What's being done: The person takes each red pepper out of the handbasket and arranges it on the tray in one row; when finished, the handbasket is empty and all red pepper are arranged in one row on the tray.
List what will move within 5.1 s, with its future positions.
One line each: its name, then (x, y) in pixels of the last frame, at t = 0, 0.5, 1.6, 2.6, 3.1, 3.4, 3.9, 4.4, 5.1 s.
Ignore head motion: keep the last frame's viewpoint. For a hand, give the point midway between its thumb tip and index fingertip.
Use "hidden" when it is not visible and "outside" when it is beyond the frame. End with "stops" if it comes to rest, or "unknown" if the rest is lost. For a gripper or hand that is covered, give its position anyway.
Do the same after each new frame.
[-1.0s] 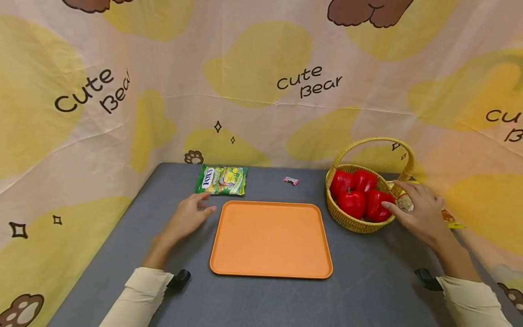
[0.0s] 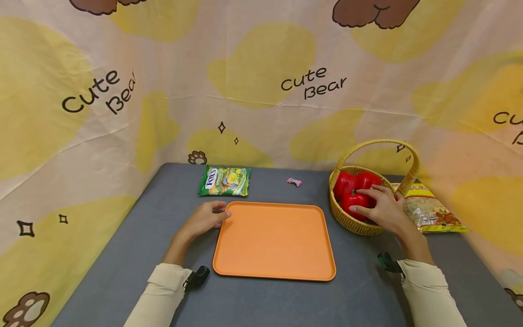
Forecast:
red bell pepper: (355, 205) (356, 205) (356, 192) (312, 201) (292, 205) (280, 207) (262, 207) (247, 206) (241, 207)
right hand: (353, 200) (352, 202) (353, 186) (311, 199) (289, 204) (277, 206) (258, 205) (242, 204) (235, 206)

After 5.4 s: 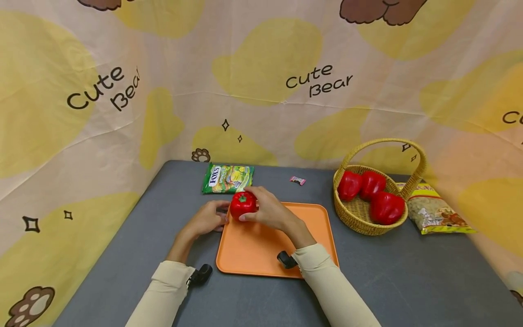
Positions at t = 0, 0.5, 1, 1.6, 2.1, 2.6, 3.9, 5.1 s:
red bell pepper: (387, 208) (387, 208) (387, 208) (387, 208) (387, 208) hidden (383, 208) (375, 208)
right hand: (238, 203) (238, 205) (248, 204) (284, 203) (319, 199) (353, 190) (386, 201) (374, 201)

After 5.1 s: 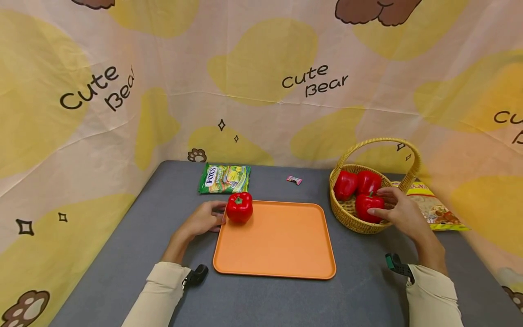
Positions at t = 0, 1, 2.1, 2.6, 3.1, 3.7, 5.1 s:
red bell pepper: (370, 207) (371, 205) (339, 197) (311, 201) (290, 203) (271, 206) (266, 207)
right hand: (369, 200) (369, 197) (337, 195) (309, 201) (287, 202) (268, 205) (263, 206)

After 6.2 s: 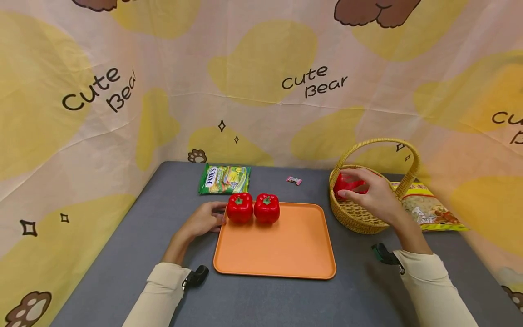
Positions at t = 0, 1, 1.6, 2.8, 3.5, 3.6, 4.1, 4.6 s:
red bell pepper: (344, 185) (344, 185) (345, 187) (346, 192) (347, 193) (347, 194) (352, 191) (360, 193)
right hand: (337, 184) (350, 172) (346, 176) (342, 187) (344, 187) (345, 187) (352, 180) (358, 186)

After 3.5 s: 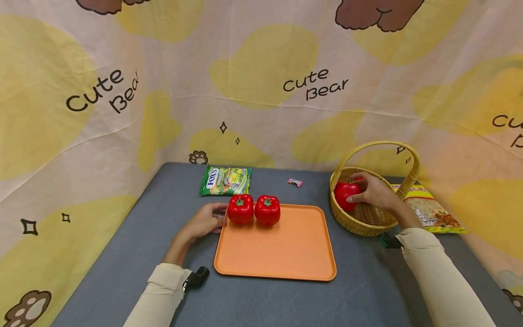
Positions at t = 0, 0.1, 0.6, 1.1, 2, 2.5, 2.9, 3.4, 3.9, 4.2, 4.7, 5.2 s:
red bell pepper: (347, 195) (348, 196) (352, 192) (360, 195) (332, 202) (314, 207) (304, 210) (296, 211) stops
right hand: (345, 189) (346, 188) (353, 182) (359, 188) (330, 200) (311, 204) (301, 209) (293, 210) (291, 211) (293, 210) (294, 210) (303, 204)

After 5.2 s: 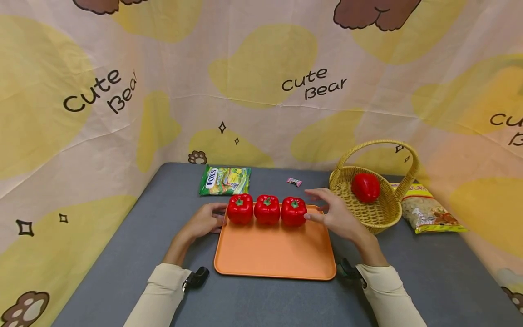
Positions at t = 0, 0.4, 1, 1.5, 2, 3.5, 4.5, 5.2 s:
red bell pepper: (365, 188) (365, 188) (365, 188) (365, 188) (365, 187) (358, 195) (356, 195) (359, 191)
right hand: (302, 204) (326, 197) (352, 180) (357, 170) (359, 170) (359, 182) (359, 189) (365, 185)

